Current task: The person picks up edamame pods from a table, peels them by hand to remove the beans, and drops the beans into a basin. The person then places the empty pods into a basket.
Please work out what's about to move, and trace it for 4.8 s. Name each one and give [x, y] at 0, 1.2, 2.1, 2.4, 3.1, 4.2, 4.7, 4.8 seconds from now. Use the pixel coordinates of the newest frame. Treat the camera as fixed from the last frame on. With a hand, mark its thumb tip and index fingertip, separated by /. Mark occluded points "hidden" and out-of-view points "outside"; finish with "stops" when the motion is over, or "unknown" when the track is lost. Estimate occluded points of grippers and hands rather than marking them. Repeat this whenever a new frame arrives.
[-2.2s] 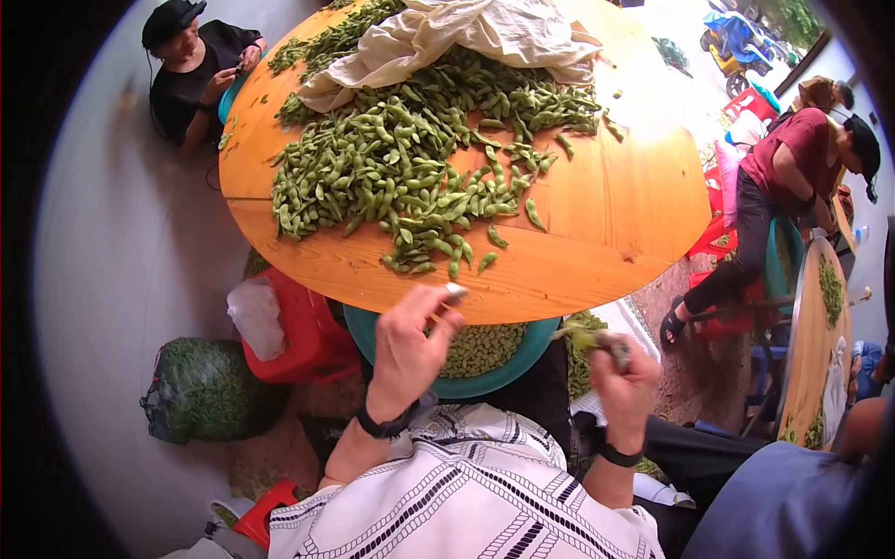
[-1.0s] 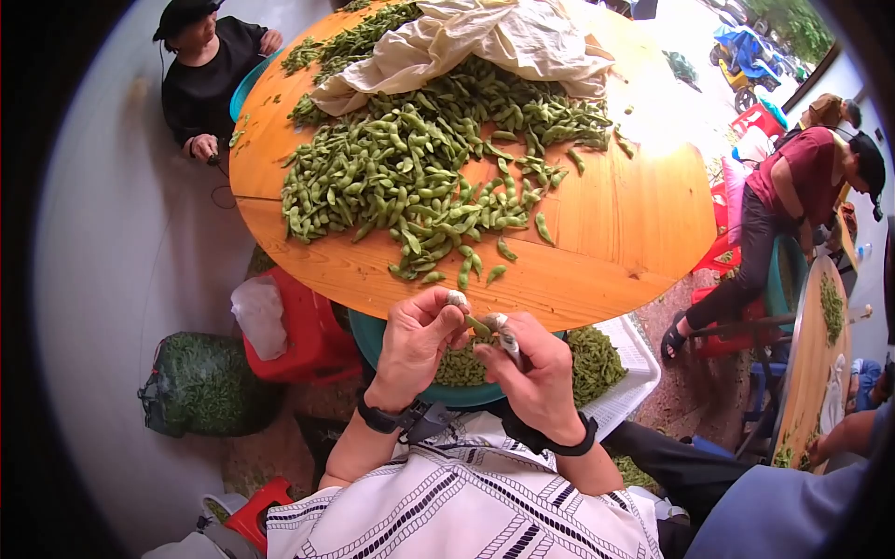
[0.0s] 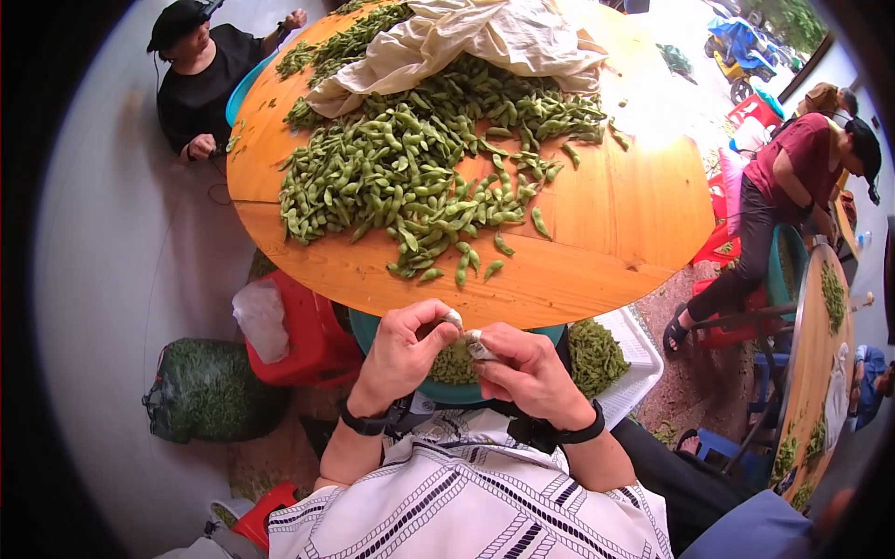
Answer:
small metal peeling blade: [478, 348] [493, 345] [500, 373] [505, 381] [517, 343] [519, 366] [554, 365] [551, 360]
green edamame pod: [464, 337] [467, 334] [477, 365] [486, 371] [484, 354] [488, 367] [528, 354] [524, 359]
left hand: [456, 323]/[448, 324] [464, 338]/[449, 321] [474, 361]/[476, 345] [482, 371]/[484, 367] [484, 341]/[502, 341] [480, 370]/[473, 358] [515, 346]/[521, 328] [524, 328]/[527, 313]
right hand: [484, 364]/[471, 346] [480, 350]/[485, 339] [484, 385]/[501, 368] [502, 386]/[508, 370] [499, 355]/[503, 341] [499, 368]/[498, 360] [536, 368]/[536, 361] [534, 362]/[534, 357]

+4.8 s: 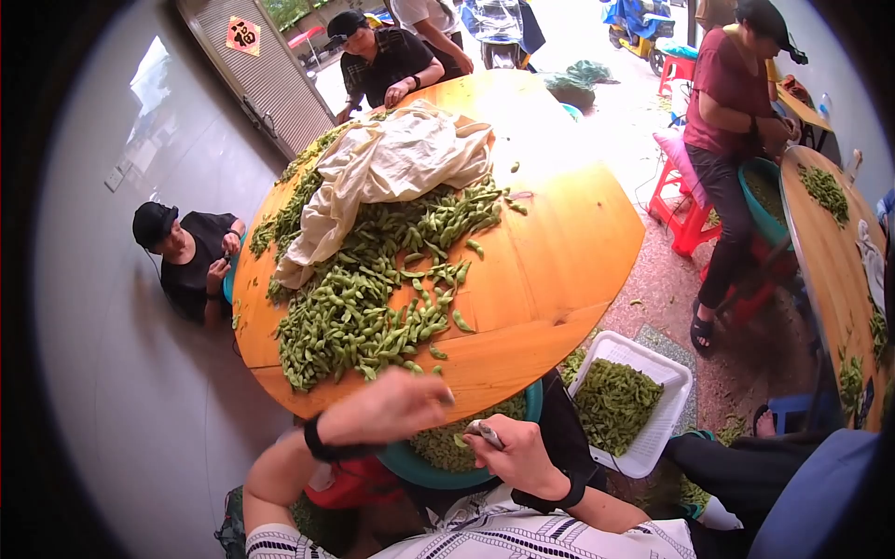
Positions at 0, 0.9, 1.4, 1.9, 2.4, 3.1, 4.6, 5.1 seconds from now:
small metal peeling blade: [487, 433] [505, 432] [482, 440] [497, 438] [487, 443] [610, 440] [610, 417] [555, 434]
green edamame pod: [460, 439] [475, 440] [456, 443] [478, 435] [470, 442] [597, 432] [598, 421] hidden
green edamame pod: hidden hidden hidden hidden hidden [384, 403] [448, 468] [447, 464]
left hand: [438, 416]/[442, 404] [404, 370]/[417, 353] [415, 336]/[420, 307] [401, 367]/[409, 354] [414, 352]/[426, 341] [386, 406]/[387, 393] [428, 450]/[437, 451] [422, 449]/[434, 448]
right hand: [468, 439]/[471, 435] [486, 439]/[481, 436] [466, 447]/[458, 446] [490, 443]/[480, 431] [479, 448]/[473, 441] [600, 438]/[597, 439] [605, 424]/[606, 415] [553, 438]/[543, 432]

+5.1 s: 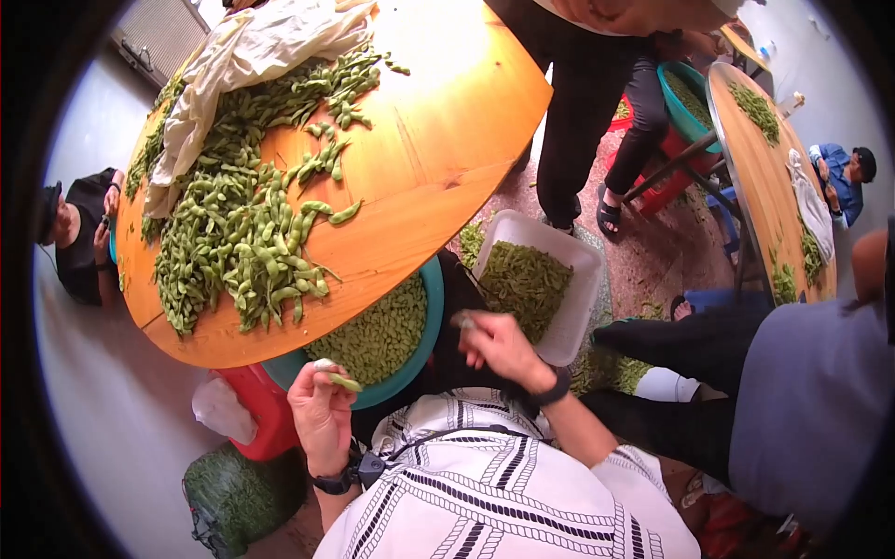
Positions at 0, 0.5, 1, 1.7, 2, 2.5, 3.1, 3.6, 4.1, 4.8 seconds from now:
small metal peeling blade: [466, 324] [364, 374] [337, 374] [347, 377] [343, 394] [348, 373] [353, 370] [352, 358] [351, 366] [490, 287]
green edamame pod: [345, 383] [335, 372] [322, 377] [332, 380] [324, 400] [327, 370] [339, 377] [330, 356] [334, 367] hidden
left hand: [311, 370]/[327, 366] [312, 361]/[322, 359] [312, 366]/[311, 365] [321, 370]/[321, 370] [305, 378]/[321, 382] [337, 372]/[326, 360] [331, 376]/[326, 365] [323, 358]/[328, 344] [322, 360]/[334, 358] [273, 328]/[262, 316]
right hand: [465, 330]/[452, 324] [369, 389]/[346, 373] [351, 388]/[331, 375] [358, 390]/[345, 383] [352, 412]/[337, 408] [360, 387]/[340, 370] [343, 382]/[348, 394] [343, 362]/[346, 361] [342, 369]/[355, 369] [482, 299]/[480, 271]

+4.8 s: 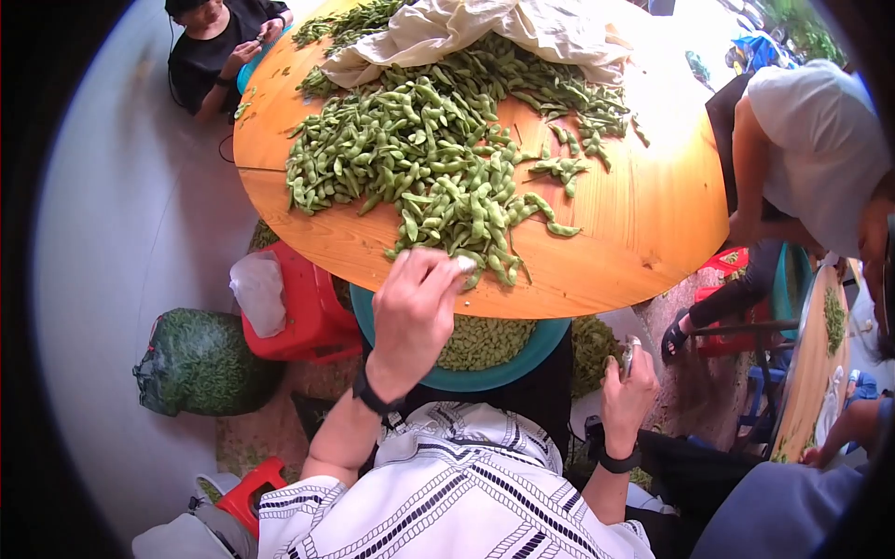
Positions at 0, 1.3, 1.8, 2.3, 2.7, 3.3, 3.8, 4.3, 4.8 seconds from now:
small metal peeling blade: [628, 358] [488, 360] [524, 408] [505, 405] [450, 389] [422, 402] [433, 383] [454, 370] [501, 344]
green edamame pod: [468, 278] [471, 349] [502, 396] [485, 398] [436, 373] [400, 394] [408, 368] [428, 365] [467, 327]
left hand: [456, 284]/[460, 269] [459, 321]/[461, 325] [488, 376]/[488, 375] [478, 380]/[478, 379] [423, 363]/[421, 362] [383, 370]/[394, 382] [401, 375]/[388, 366] [420, 365]/[425, 365] [451, 340]/[456, 330]
right hand: [617, 362]/[628, 342] [491, 380]/[484, 359] [522, 421]/[527, 407] [503, 422]/[494, 404] [452, 405]/[436, 384] [423, 415]/[414, 403] [439, 387]/[420, 369] [439, 374]/[437, 371] [482, 339]/[477, 335]

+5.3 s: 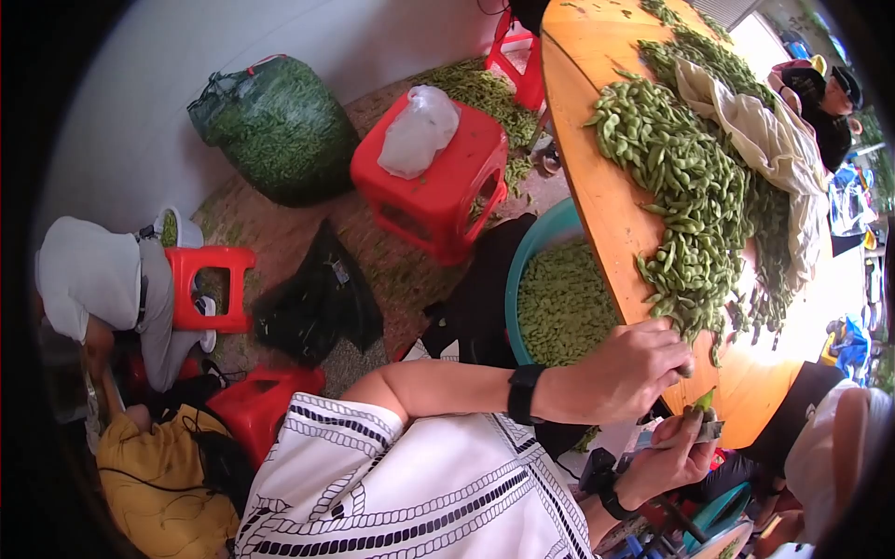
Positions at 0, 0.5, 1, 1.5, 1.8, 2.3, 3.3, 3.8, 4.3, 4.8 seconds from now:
small metal peeling blade: [705, 432] [666, 434] [661, 447] [681, 415] [671, 403] [648, 396] [678, 455] [664, 397] [645, 390] [633, 404]
green edamame pod: [703, 402] [648, 405] [635, 422] [649, 395] [642, 381] [641, 362] hidden hidden hidden hidden
green edamame pod: hidden hidden hidden hidden hidden hidden [693, 284] [659, 371] [650, 359] [630, 386]
left hand: [671, 373]/[682, 362] [635, 418]/[632, 403] [644, 414]/[637, 425] [648, 389]/[650, 396] [634, 368]/[633, 366] [637, 356]/[642, 350] [686, 276]/[686, 268] [664, 360]/[664, 357] [653, 357]/[647, 346] [651, 372]/[639, 380]
right hand: [697, 411]/[693, 410] [635, 420]/[656, 415] [629, 427]/[655, 421] [657, 399]/[659, 394] [657, 382]/[654, 377] [637, 381]/[646, 376] [673, 443]/[672, 442] [647, 388]/[652, 382] [634, 404]/[644, 377] [624, 416]/[622, 393]

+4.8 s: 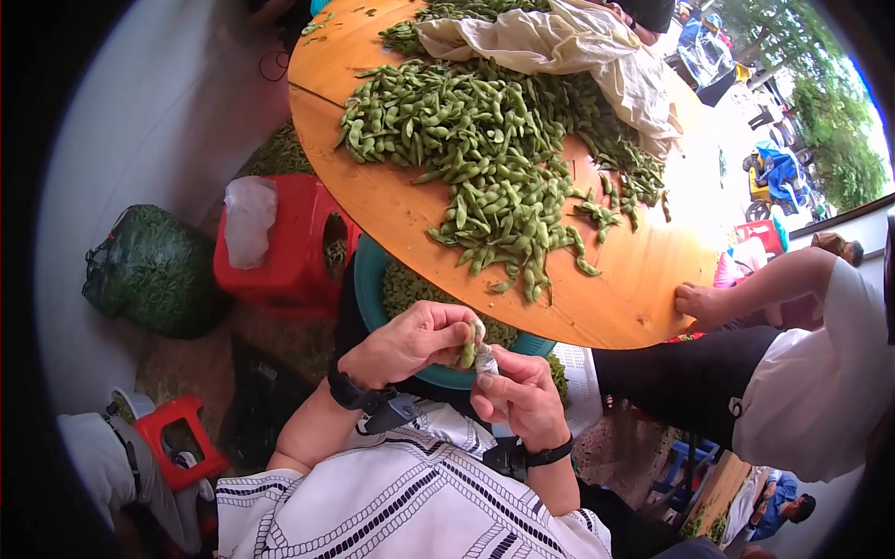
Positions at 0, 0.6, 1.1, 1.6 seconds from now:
small metal peeling blade: [487, 365] [501, 364] [531, 363] [523, 354]
green edamame pod: [468, 351] [479, 338] [496, 356] [491, 346]
left hand: [475, 329]/[477, 341] [487, 352]/[490, 342] [498, 345]/[501, 345] [476, 322]/[485, 329]
right hand: [484, 380]/[468, 361] [491, 374]/[487, 357] [512, 353]/[505, 354] [506, 345]/[495, 348]

